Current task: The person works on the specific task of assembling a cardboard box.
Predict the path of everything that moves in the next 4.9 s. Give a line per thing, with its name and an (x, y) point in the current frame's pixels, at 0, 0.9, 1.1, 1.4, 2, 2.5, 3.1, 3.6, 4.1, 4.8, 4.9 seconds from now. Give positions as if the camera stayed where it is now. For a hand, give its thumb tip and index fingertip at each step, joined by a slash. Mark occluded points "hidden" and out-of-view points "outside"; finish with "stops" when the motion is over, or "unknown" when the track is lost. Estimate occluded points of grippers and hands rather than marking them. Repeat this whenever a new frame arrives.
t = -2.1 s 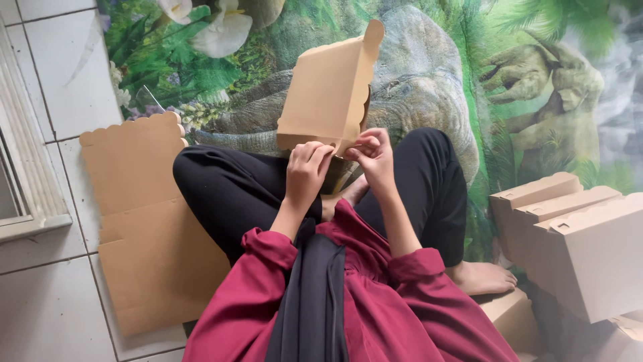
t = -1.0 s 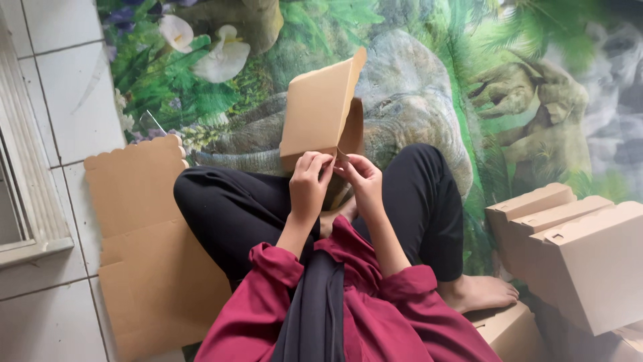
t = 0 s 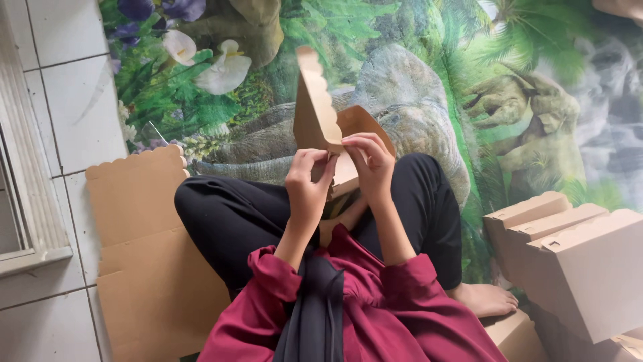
brown cardboard box with scalloped lid: (334, 129) (318, 139) (319, 141) (319, 138) (317, 136) (321, 135) (318, 139) (320, 141) (319, 135) stops
left hand: (334, 157)/(327, 159) (317, 175)/(318, 175) (315, 173)/(315, 173) (314, 175)/(314, 173) (313, 174)/(311, 176) (317, 173)/(314, 176) (311, 175)/(308, 177) (316, 179)/(312, 180) (322, 180)/(296, 182) (320, 175)/(322, 174) (320, 174)/(322, 173)
right hand: (344, 145)/(344, 142) (330, 180)/(345, 142) (329, 178)/(347, 143) (325, 173)/(351, 152) (325, 176)/(344, 165) (325, 174)/(348, 167) (321, 180)/(338, 171) (326, 182)/(337, 169) (323, 169)/(337, 159) (327, 171)/(343, 162) (329, 170)/(345, 160)

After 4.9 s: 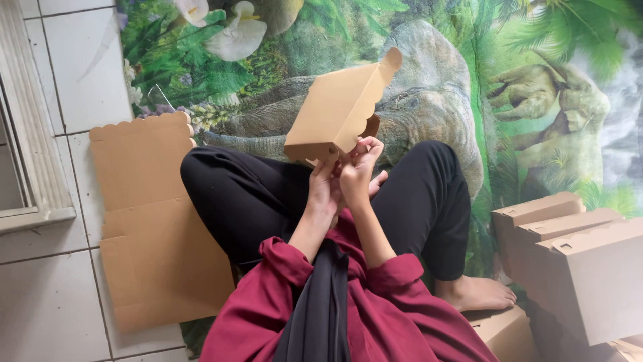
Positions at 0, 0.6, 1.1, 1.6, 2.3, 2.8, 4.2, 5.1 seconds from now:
brown cardboard box with scalloped lid: (338, 116) (340, 111) (340, 108) (334, 103) (324, 112) (308, 110) (300, 100) (296, 101)
left hand: (333, 156)/(334, 156) (323, 152)/(332, 149) (326, 140)/(329, 140) (320, 137)/(321, 138) (276, 134)/(279, 131) (332, 162)/(328, 154) (328, 139)/(319, 143) (330, 140)/(323, 143)
right hand: (343, 153)/(362, 145) (341, 153)/(355, 143) (347, 149)/(361, 133) (351, 152)/(368, 135) (389, 142)/(393, 133) (350, 154)/(351, 149) (343, 134)/(345, 132) (335, 133)/(335, 135)

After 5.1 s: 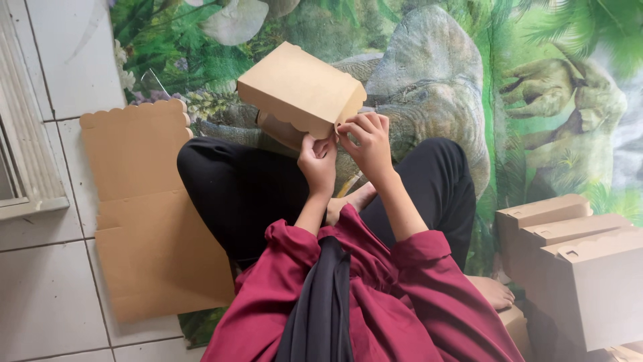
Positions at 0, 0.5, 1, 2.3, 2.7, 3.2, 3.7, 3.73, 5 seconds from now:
brown cardboard box with scalloped lid: (299, 94) (302, 94) (296, 93) (299, 90) (298, 90) (302, 92) (312, 93) (313, 93) (322, 86)
left hand: (334, 136)/(326, 138) (334, 141)/(328, 142) (335, 135)/(327, 137) (325, 132)/(322, 135) (324, 135)/(319, 138) (334, 143)/(325, 141) (344, 144)/(338, 148) (345, 148)/(336, 148) (286, 131)/(279, 98)
right hand: (340, 130)/(340, 133) (338, 136)/(339, 137) (335, 133)/(335, 132) (339, 141)/(343, 120) (331, 134)/(334, 119) (334, 137)/(341, 126) (344, 138)/(351, 127) (346, 138)/(352, 127) (343, 129)/(358, 99)

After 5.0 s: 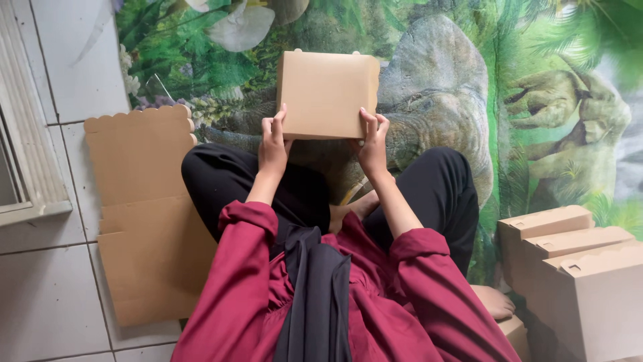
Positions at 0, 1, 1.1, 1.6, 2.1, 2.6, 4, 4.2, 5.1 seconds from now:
brown cardboard box with scalloped lid: (328, 96) (328, 91) (327, 91) (337, 88) (337, 89) (342, 93) (342, 87) stops
left hand: (290, 139)/(284, 107) (288, 130)/(289, 109) (287, 128)/(289, 109) (296, 127)/(300, 112) (294, 134)/(281, 104) (296, 132)/(295, 133) (303, 130)/(295, 131) (305, 131)/(298, 128) (320, 126)/(299, 94)
right hand: (347, 138)/(363, 108) (350, 137)/(367, 103) (350, 136)/(367, 104) (320, 126)/(306, 107) (307, 133)/(305, 111) (311, 135)/(306, 113) (317, 126)/(312, 108) (321, 131)/(311, 110) (366, 118)/(382, 91)

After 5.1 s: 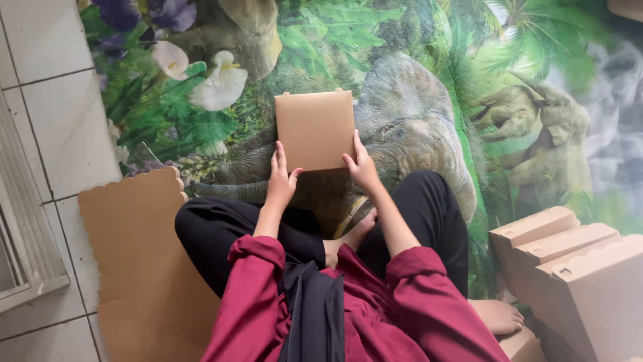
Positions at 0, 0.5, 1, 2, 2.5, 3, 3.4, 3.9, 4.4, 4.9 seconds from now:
brown cardboard box with scalloped lid: (315, 131) (317, 132) (316, 129) (337, 139) outside outside (632, 315) stops
flat scalloped cardboard box blank: (146, 280) (146, 280) (146, 280) (146, 280) (146, 280) (146, 280) (146, 280) (146, 280) (109, 309) outside
left hand: (302, 169)/(278, 142) (297, 183)/(281, 144) (286, 178)/(282, 162) (258, 179)/(261, 172) (267, 184)/(269, 177) (266, 184)/(268, 177) (185, 222)/(183, 212) (181, 298)/(154, 294) (222, 330)/(188, 321) outside
right hand: (344, 155)/(355, 129) (355, 158)/(367, 141) (353, 165)/(368, 142) (386, 170)/(392, 168) outside outside outside (371, 246)/(355, 235) (257, 285)/(239, 291) (259, 267)/(239, 273)

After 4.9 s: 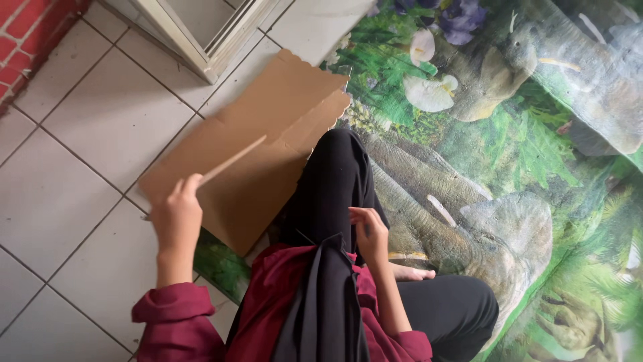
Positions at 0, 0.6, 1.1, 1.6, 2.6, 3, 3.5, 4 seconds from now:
flat scalloped cardboard box blank: (226, 151) (386, 36) (492, 163) (523, 193) (505, 190) (496, 184) (509, 183) (508, 185)
left hand: (188, 186)/(198, 178) (164, 136)/(157, 120) (369, 194)/(368, 172) (398, 193)/(397, 183) (397, 196)/(405, 193) (406, 236)/(435, 231) stops
right hand: (361, 220)/(349, 208) (362, 202)/(325, 178) (456, 236)/(469, 233) (442, 247)/(446, 242) (445, 256)/(457, 245) (442, 254)/(456, 252) (441, 249)/(445, 245) (444, 251)/(452, 242)

